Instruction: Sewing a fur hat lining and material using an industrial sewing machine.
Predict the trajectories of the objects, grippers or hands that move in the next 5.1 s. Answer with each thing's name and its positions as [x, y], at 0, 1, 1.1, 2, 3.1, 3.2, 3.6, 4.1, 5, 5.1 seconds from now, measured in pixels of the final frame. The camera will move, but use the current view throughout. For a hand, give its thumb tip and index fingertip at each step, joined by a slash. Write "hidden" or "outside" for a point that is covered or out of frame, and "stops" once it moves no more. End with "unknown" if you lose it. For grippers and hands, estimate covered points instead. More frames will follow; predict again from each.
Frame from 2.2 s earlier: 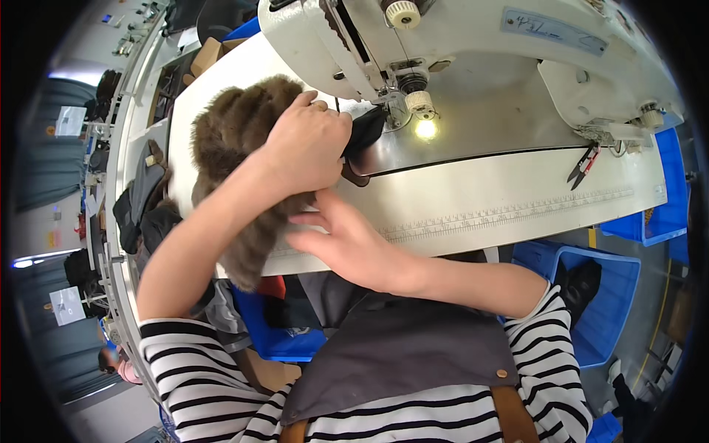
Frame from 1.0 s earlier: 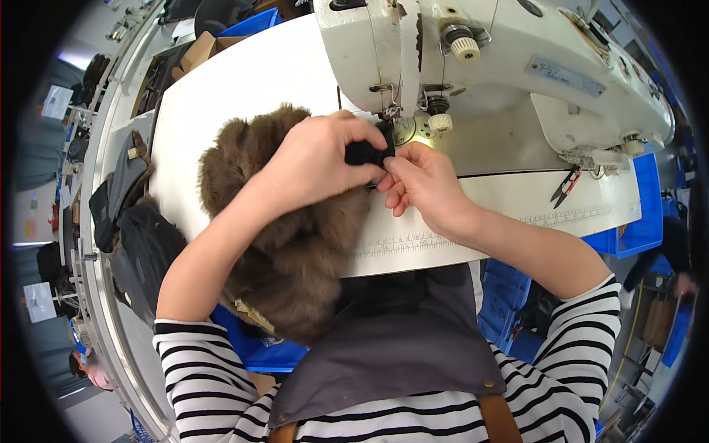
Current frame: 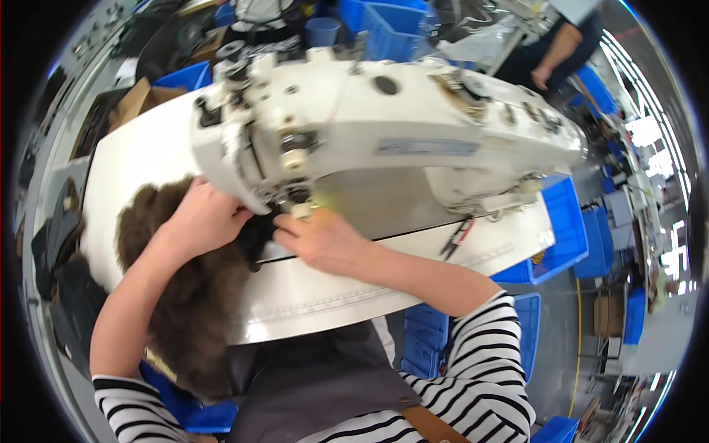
brown fur hat with black lining: [194, 282] [195, 286] [194, 286] [196, 290] [184, 277] stops
left hand: [248, 212]/[256, 201] [259, 211]/[260, 198] [257, 210]/[255, 196] [262, 209]/[260, 198] [273, 235]/[274, 227] [269, 235]/[275, 224] [271, 237]/[275, 227] [277, 240]/[274, 236] [276, 238]/[278, 226] [275, 238]/[278, 227]
right hand: [300, 243]/[289, 235] [300, 236]/[297, 232] [301, 235]/[298, 230] [291, 233]/[289, 225] [306, 246]/[304, 238] [307, 246]/[307, 241] [304, 247]/[305, 238] [302, 246]/[307, 240] stops

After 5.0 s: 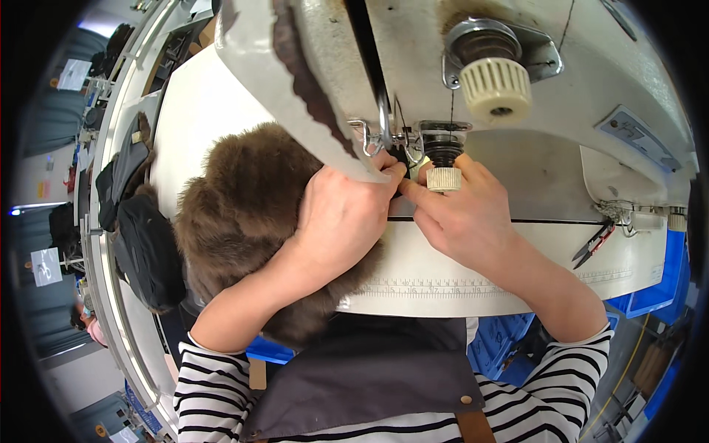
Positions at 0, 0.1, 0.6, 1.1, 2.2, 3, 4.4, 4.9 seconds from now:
brown fur hat with black lining: [257, 221] [254, 221] [247, 217] [245, 213] [304, 244] [305, 257] [287, 246] [292, 246]
left hand: [386, 189]/[391, 175] [385, 189]/[391, 176] [375, 176]/[383, 163] [371, 168]/[382, 148] [331, 138]/[363, 172] [357, 170]/[380, 201] [368, 141]/[368, 137] [369, 152]/[366, 140]
right hand: [425, 203]/[429, 200] [426, 204]/[430, 202] [425, 210]/[437, 215] [421, 190]/[423, 189] [407, 171]/[391, 187] [404, 188]/[354, 164] [388, 164]/[384, 183] [398, 175]/[388, 184]

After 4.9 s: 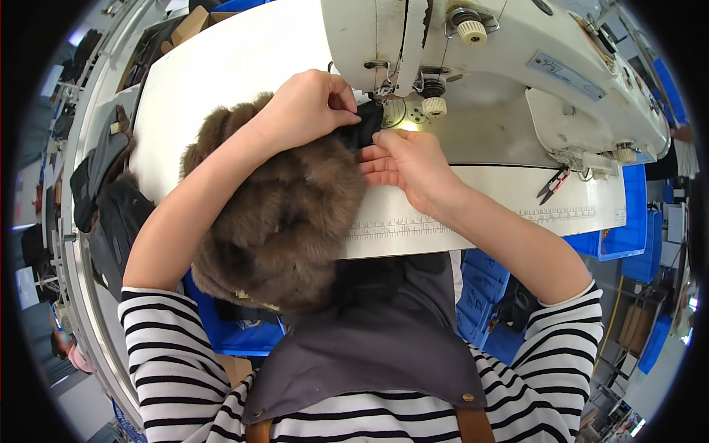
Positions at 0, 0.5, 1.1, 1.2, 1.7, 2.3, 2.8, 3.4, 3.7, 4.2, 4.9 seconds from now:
brown fur hat with black lining: [282, 213] [289, 216] [254, 198] [250, 191] [243, 184] [241, 185] [235, 186] [239, 183] [242, 179] [246, 190] [248, 196]
left hand: [352, 121]/[348, 112] [365, 134]/[349, 120] [351, 138]/[347, 127] [349, 135]/[343, 126] [349, 136]/[347, 122] [346, 131]/[347, 120] [343, 132]/[341, 118] [339, 133]/[336, 128] [341, 134]/[331, 138] [342, 141]/[353, 120] [353, 141]/[359, 143]
right hand: [379, 138]/[369, 149] [385, 139]/[377, 149] [376, 136]/[370, 143] [372, 138]/[366, 145] [371, 144]/[362, 154] [367, 153]/[361, 150] [365, 149]/[359, 150] [359, 157]/[347, 150] [362, 150]/[346, 148] [368, 132]/[355, 151] [382, 125]/[365, 140]

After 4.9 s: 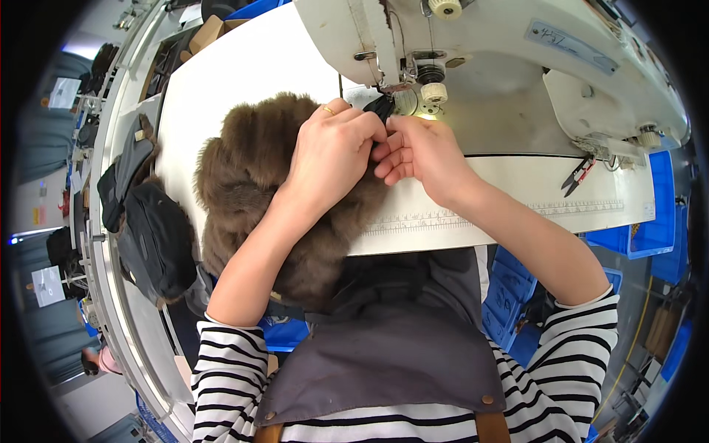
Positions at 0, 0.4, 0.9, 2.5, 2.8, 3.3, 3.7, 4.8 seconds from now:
brown fur hat with black lining: [266, 194] [274, 192] [269, 189] [280, 193] [272, 186] [270, 187] [297, 210] [305, 216]
left hand: [367, 137]/[373, 138] [373, 145]/[382, 131] [379, 150]/[380, 131] [386, 153]/[389, 137] [384, 156]/[386, 145] [375, 144]/[383, 141] [329, 119]/[320, 122] [367, 134]/[369, 124]
right hand: [396, 119]/[381, 135] [394, 122]/[387, 140] [398, 129]/[392, 153] [425, 142]/[418, 137] [424, 139]/[404, 127] [416, 139]/[409, 133] [414, 144]/[391, 123] [411, 151]/[403, 144]

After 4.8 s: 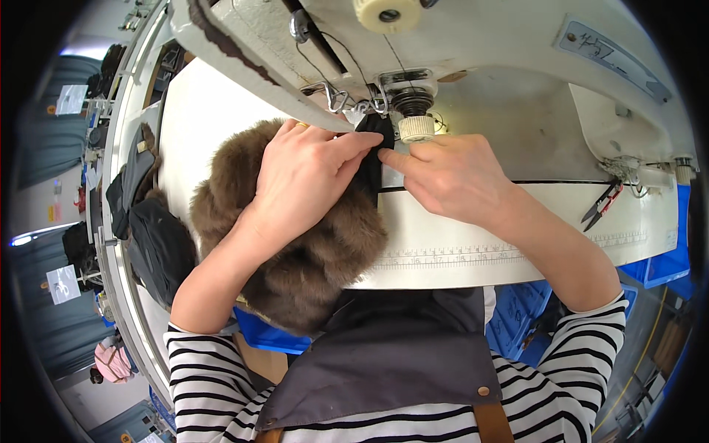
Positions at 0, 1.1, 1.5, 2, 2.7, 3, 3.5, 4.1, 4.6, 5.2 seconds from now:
brown fur hat with black lining: [294, 244] [292, 243] [263, 213] [267, 213] [265, 209] [263, 208] [275, 229] [244, 252] [244, 251] [241, 241]
left hand: [360, 152]/[362, 141] [367, 148]/[364, 139] [365, 152]/[365, 142] [373, 156]/[380, 149] [366, 141]/[374, 133] [368, 137]/[368, 129] [364, 171]/[341, 128] [308, 120]/[322, 130] unknown
right hand: [412, 169]/[402, 161] [411, 173]/[393, 160] [418, 176]/[395, 161] [423, 174]/[396, 160] [412, 167]/[408, 162] [410, 167]/[409, 159] [317, 307]/[324, 241] [373, 139]/[357, 154] [380, 132]/[372, 156] [377, 137]/[363, 150]

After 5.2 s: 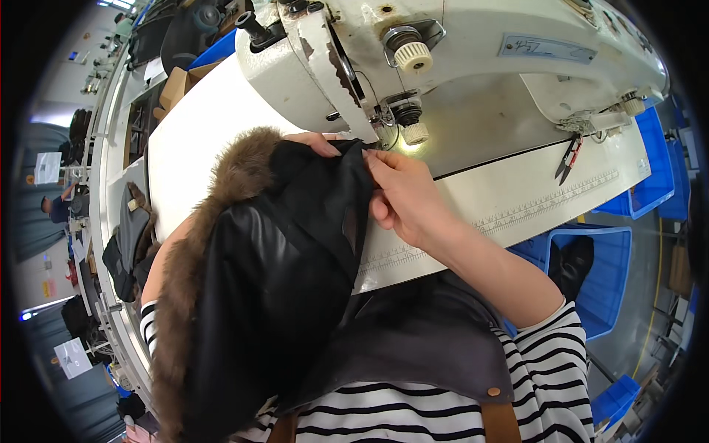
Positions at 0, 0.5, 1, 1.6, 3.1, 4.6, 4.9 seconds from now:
brown fur hat with black lining: [260, 277] [261, 271] [270, 282] [283, 274] [310, 276] [307, 267] [314, 266]
right hand: [364, 154]/[352, 169] [353, 209]/[354, 178] [352, 144]/[363, 167] [351, 165]/[355, 178] [370, 162]/[375, 171] stops

